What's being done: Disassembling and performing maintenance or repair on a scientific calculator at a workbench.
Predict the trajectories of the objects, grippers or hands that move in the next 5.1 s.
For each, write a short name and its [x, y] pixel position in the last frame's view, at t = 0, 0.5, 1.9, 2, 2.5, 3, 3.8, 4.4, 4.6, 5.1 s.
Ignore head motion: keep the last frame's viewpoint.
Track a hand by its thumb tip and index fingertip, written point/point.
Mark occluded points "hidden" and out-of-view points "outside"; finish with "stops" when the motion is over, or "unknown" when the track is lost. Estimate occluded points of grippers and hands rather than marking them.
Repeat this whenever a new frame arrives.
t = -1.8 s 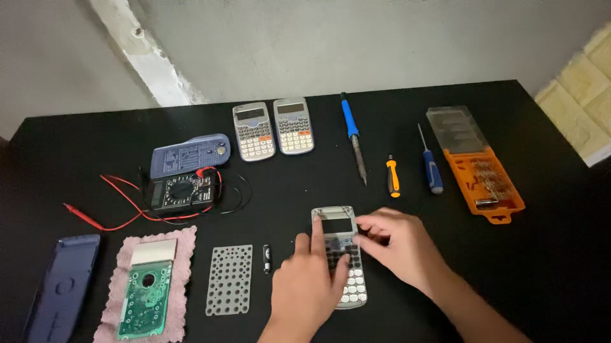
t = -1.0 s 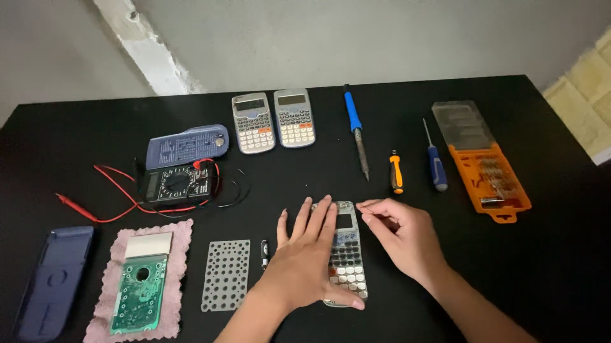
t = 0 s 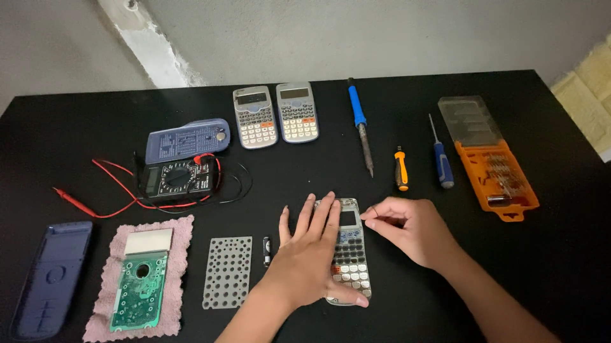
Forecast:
left hand: [364, 308]/[335, 204] [365, 309]/[338, 205] [363, 308]/[355, 215] [364, 309]/[356, 215] [366, 307]/[349, 217] [363, 308]/[353, 211] stops
right hand: [371, 226]/[365, 221] [375, 237]/[375, 232] [372, 236]/[368, 229] [374, 238]/[369, 233] [373, 246]/[368, 243] [378, 239]/[377, 236] [377, 234]/[377, 232] [373, 245]/[372, 239] stops

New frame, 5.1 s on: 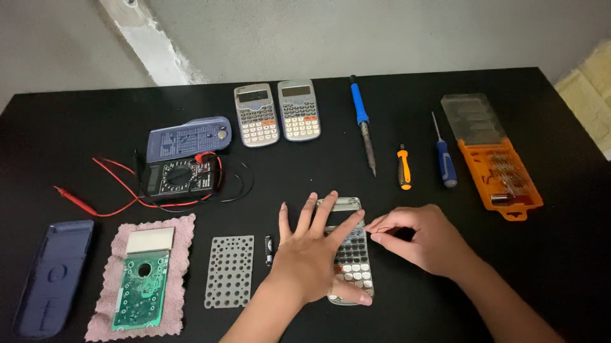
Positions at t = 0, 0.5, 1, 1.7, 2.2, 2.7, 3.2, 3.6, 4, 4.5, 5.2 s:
thin dark wire: hidden hidden hidden hidden [366, 213] [360, 215] [354, 216] [354, 219] [354, 216] [353, 216] [352, 224]
left hand: [367, 306]/[359, 212] [367, 307]/[358, 217] [368, 308]/[362, 218] [365, 307]/[359, 217] [365, 307]/[345, 206] [364, 307]/[347, 207] [365, 307]/[347, 199] [353, 227]/[347, 203] [356, 220]/[357, 216] [343, 220]/[344, 217] [329, 216]/[331, 217]
right hand: [378, 241]/[376, 237] [378, 250]/[370, 242] [379, 257]/[371, 250] [366, 228]/[363, 224] [366, 223]/[365, 220] [365, 222]/[363, 220] [359, 222]/[355, 217] [357, 226]/[356, 219] [359, 226]/[357, 219] [366, 223]/[358, 217] [371, 233]/[364, 229]

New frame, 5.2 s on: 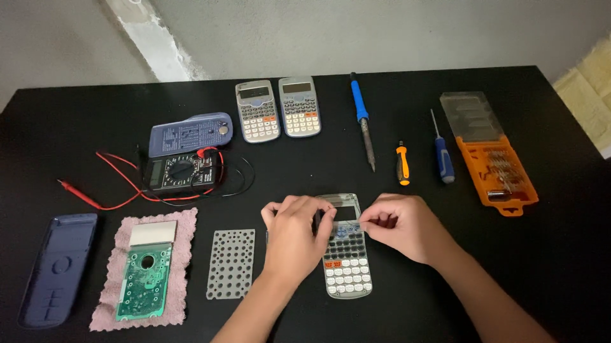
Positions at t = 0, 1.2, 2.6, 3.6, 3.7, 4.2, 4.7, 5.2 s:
thin dark wire: [351, 219] [358, 199] hidden [338, 198] [339, 197] [336, 199] stops
left hand: [329, 211]/[330, 213] [355, 249]/[313, 195] [327, 199]/[327, 199] [324, 204]/[330, 194] [321, 198]/[329, 201] [320, 208]/[326, 195] [309, 209]/[315, 200] [314, 199]/[312, 224]
right hand: [370, 229]/[363, 225] [364, 213]/[358, 204] [341, 201]/[334, 197] [354, 204]/[340, 197] [359, 202]/[344, 195] [351, 205]/[344, 192] stops

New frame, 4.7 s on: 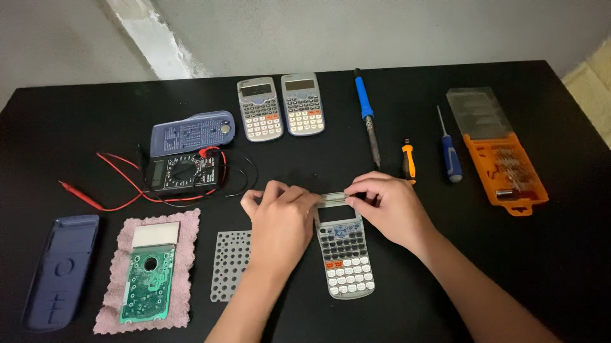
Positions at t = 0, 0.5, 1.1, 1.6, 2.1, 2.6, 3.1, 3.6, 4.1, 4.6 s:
left hand: [310, 208]/[317, 199] [315, 197]/[314, 223] [310, 198]/[313, 198] [290, 199]/[295, 194] [309, 198]/[300, 196] [311, 195]/[313, 189] [305, 193]/[308, 188] [305, 198]/[306, 195] [319, 198]/[325, 190] [336, 205]/[342, 197]
right hand: [355, 203]/[347, 193] [355, 202]/[348, 193] [355, 204]/[348, 194] [354, 203]/[347, 194] [353, 203]/[347, 195] [353, 205]/[347, 195] [355, 204]/[348, 195] [354, 202]/[347, 193] [358, 189]/[349, 185] [344, 204]/[342, 197]

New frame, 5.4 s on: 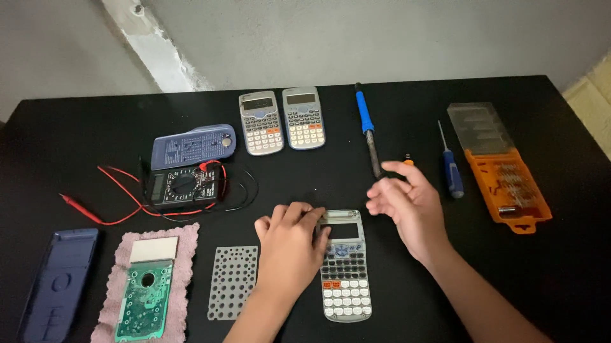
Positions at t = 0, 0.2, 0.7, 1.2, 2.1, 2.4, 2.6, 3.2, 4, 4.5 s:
left hand: [324, 230]/[321, 211] [325, 229]/[320, 211] [334, 232]/[319, 205] [397, 301]/[349, 240] [400, 302]/[353, 243] [399, 300]/[351, 241] [397, 305]/[349, 241] [396, 303]/[349, 235] [363, 271]/[348, 239] [317, 233]/[322, 213]
right hand: [386, 186]/[381, 165] [365, 205]/[364, 174] [362, 200]/[356, 192] [360, 202]/[356, 187] [341, 213]/[331, 207] [337, 212]/[330, 191] [336, 214]/[331, 199] [346, 229]/[333, 211] [342, 217]/[325, 199] [343, 214]/[336, 199]

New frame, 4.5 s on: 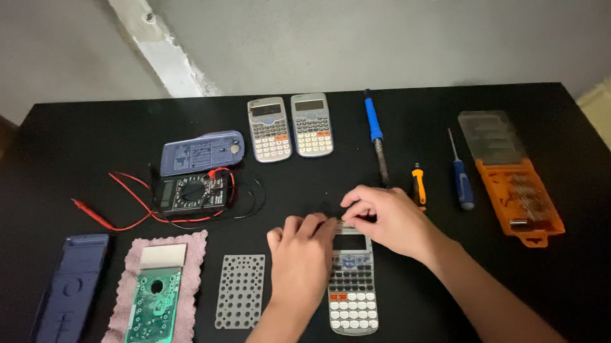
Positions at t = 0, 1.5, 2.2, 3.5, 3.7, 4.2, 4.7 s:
orange and black screwdriver handle: [419, 187] [419, 187] [419, 187] [332, 243] [326, 245] [347, 267] [347, 278]
left hand: [328, 242]/[332, 222] [327, 236]/[331, 220] [327, 238]/[332, 219] [336, 242]/[351, 234] [334, 250]/[341, 228] [355, 266]/[360, 251] [364, 271]/[365, 258]
right hand: [353, 223]/[347, 208] [518, 179]/[516, 176] [521, 163]/[522, 158] [345, 255]/[349, 239] [400, 239]/[375, 222] [388, 245]/[388, 197] [380, 255]/[373, 232]

